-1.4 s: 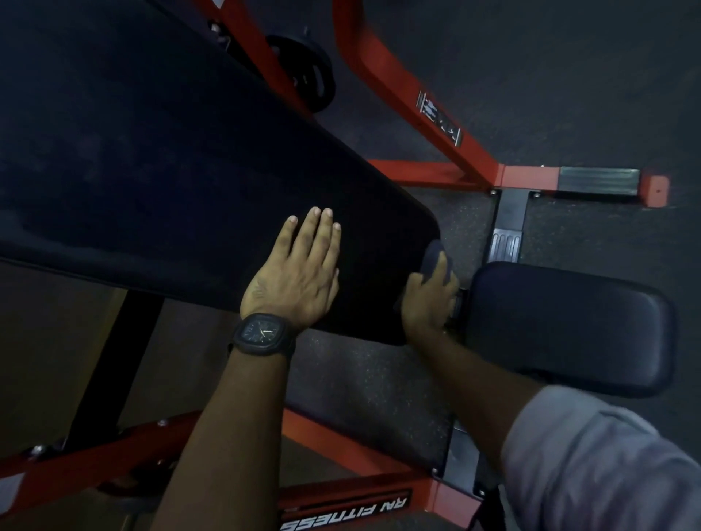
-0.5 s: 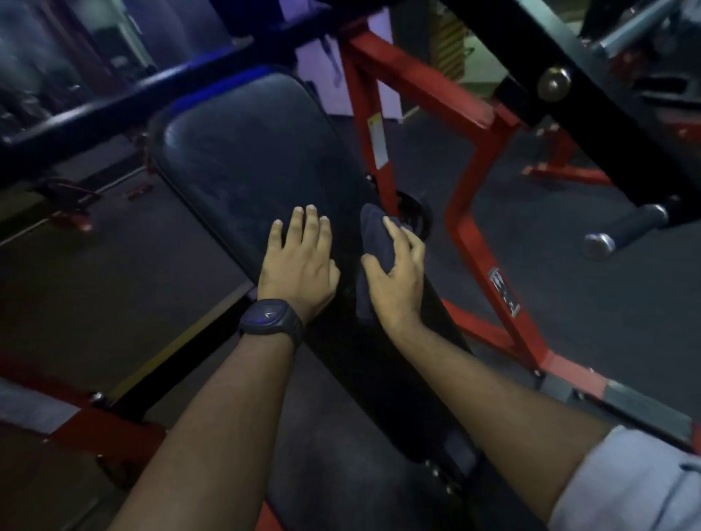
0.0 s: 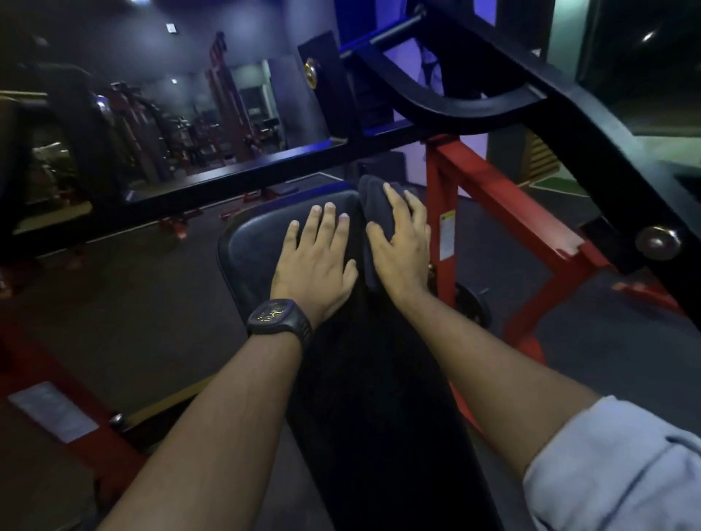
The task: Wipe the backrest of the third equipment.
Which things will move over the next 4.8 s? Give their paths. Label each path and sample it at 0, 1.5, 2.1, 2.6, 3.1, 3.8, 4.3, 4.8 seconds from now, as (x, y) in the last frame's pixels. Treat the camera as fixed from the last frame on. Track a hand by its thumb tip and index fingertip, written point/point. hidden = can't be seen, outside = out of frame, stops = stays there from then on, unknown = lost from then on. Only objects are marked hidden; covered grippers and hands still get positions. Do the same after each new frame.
dark blue folded towel: (375, 215) (404, 261) (399, 258) (423, 305) (421, 312) (448, 383) (450, 388) (475, 440)
left hand: (350, 256)/(338, 210) (376, 273)/(368, 228) (383, 300)/(376, 253) (393, 322)/(389, 275) (399, 336)/(396, 290) (416, 372)/(414, 324) (432, 407)/(435, 360) (441, 442)/(448, 394)
right hand: (373, 225)/(388, 187) (407, 270)/(415, 245) (406, 268)/(413, 243) (426, 304)/(431, 283) (429, 324)/(436, 302) (452, 385)/(455, 362) (458, 401)/(456, 376) (479, 447)/(474, 425)

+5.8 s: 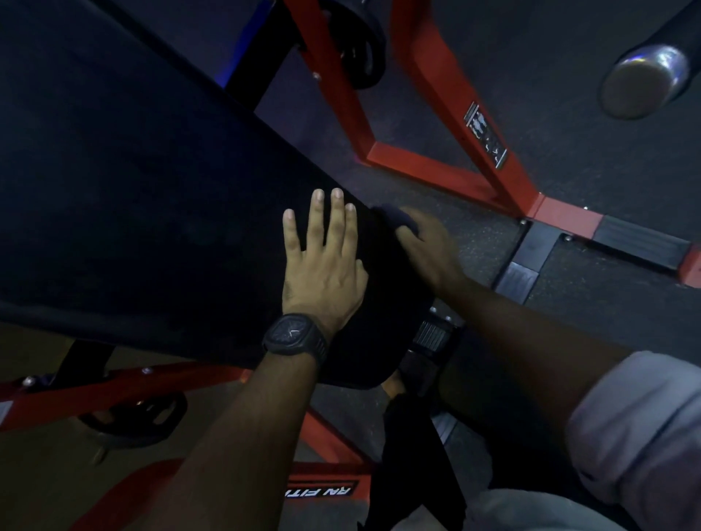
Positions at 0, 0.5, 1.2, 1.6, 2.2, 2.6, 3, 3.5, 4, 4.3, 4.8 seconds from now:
dark blue folded towel: (396, 221) (402, 223) (429, 245) (439, 261) (415, 343) (417, 341) (386, 387) (386, 381) (282, 292) (88, 271) outside
left hand: (356, 258)/(345, 201) (376, 270)/(371, 216) (397, 284)/(398, 237) (406, 300)/(412, 254) (396, 321)/(410, 278) (391, 328)/(406, 286) (386, 332)/(399, 290) (339, 343)/(347, 295) (219, 314)/(184, 253) (51, 313)/outside outside
right hand: (396, 230)/(386, 213) (411, 238)/(405, 221) (426, 246)/(422, 240) (442, 267)/(439, 250) (430, 318)/(441, 300) (423, 325)/(439, 308) (404, 356)/(405, 345) (396, 356)/(416, 342) (274, 305)/(284, 245) (68, 297)/(38, 209) outside

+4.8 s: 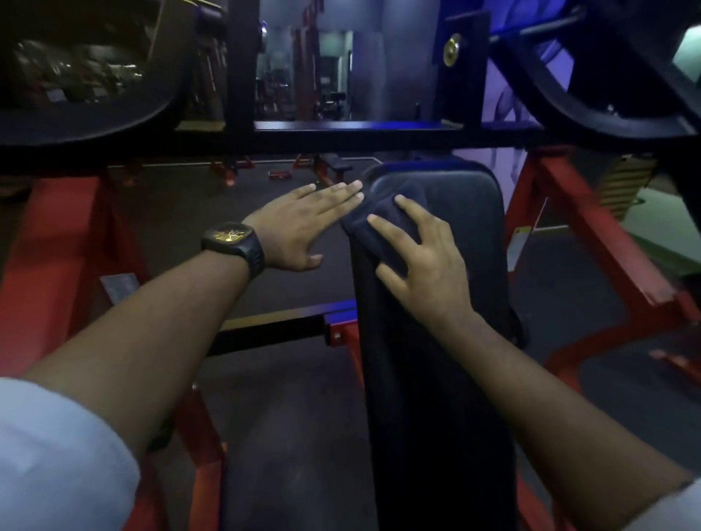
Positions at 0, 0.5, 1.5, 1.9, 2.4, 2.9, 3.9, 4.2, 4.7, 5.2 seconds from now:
dark blue folded towel: (381, 224) (381, 232) (384, 308) (384, 317) (384, 351) (391, 388) (396, 438) (398, 449) (400, 491) (397, 518)
left hand: (323, 257)/(355, 188) (318, 246)/(354, 177) (330, 263)/(353, 202) (331, 271)/(357, 224) (322, 307)/(361, 261) (324, 332)/(363, 293) (331, 364)/(372, 334) (328, 381)/(374, 357) (331, 403)/(377, 378) (334, 412)/(378, 387)
right hand: (384, 260)/(380, 216) (347, 277)/(341, 251) (354, 358)/(344, 333) (356, 362)/(346, 338) (355, 388)/(350, 374) (358, 430)/(351, 410) (369, 469)/(358, 444) (370, 491)/(361, 467) (380, 529)/(360, 504) outside

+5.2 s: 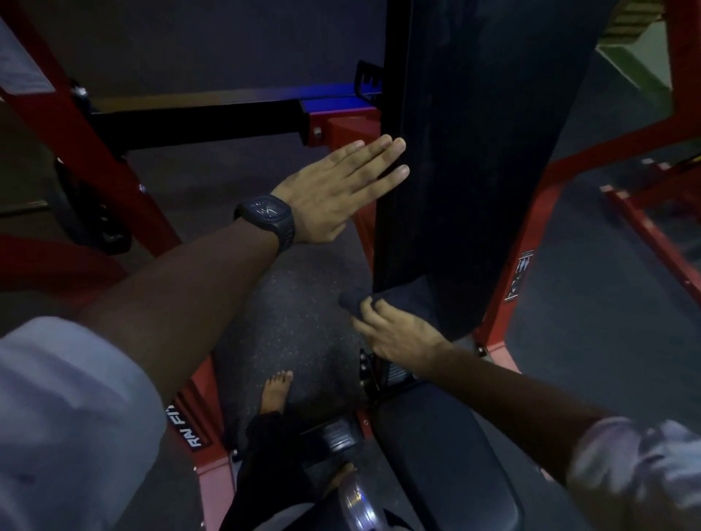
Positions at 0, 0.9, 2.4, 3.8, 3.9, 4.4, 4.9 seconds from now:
dark blue folded towel: (392, 300) (400, 334) (413, 215) outside outside outside outside
left hand: (336, 196)/(403, 160) (341, 225)/(404, 190) (343, 163)/(393, 107) outside outside outside outside
right hand: (375, 337)/(364, 322) (378, 360)/(365, 342) (398, 238)/(380, 212) outside outside outside outside

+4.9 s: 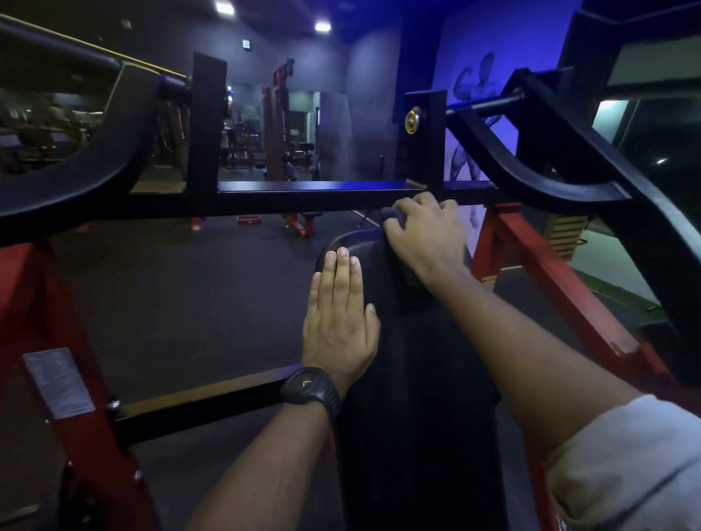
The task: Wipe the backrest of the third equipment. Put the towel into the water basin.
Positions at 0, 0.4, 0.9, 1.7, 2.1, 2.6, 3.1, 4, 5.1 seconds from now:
dark blue folded towel: (394, 223) (431, 229) (373, 237) (425, 224) (484, 313) (644, 457) outside hidden outside
left hand: (364, 304)/(345, 258) (365, 303)/(345, 256) (364, 302)/(343, 254) (368, 301)/(346, 257) (426, 316)/(410, 292) outside/(607, 399) outside unknown
right hand: (404, 216)/(405, 207) (440, 216)/(442, 206) (362, 231)/(355, 208) (430, 212)/(429, 202) (498, 285)/(499, 271) (684, 425)/outside outside unknown

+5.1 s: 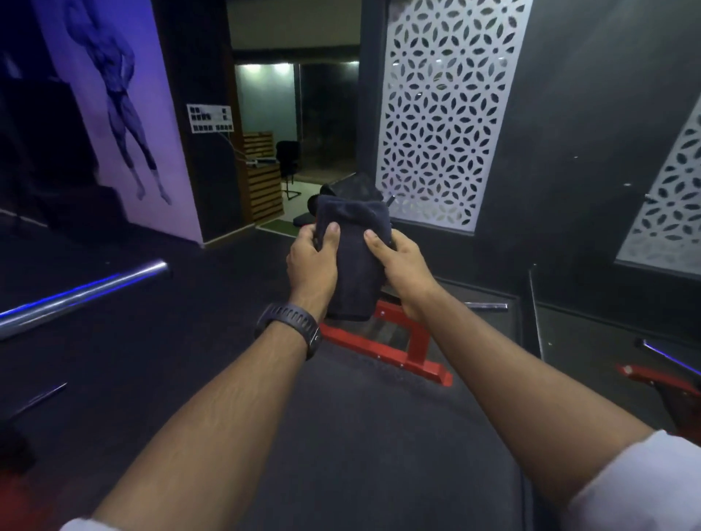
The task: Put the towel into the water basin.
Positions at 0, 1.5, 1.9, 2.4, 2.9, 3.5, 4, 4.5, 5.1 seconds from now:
dark blue folded towel: (353, 255) (101, 158) (27, 149) outside outside outside outside outside outside
left hand: (333, 223)/(335, 235) (85, 141)/(84, 149) (8, 133)/(6, 141) outside outside outside outside outside outside
right hand: (368, 235)/(363, 236) (101, 143)/(98, 149) (25, 136)/(22, 140) outside outside outside outside outside outside

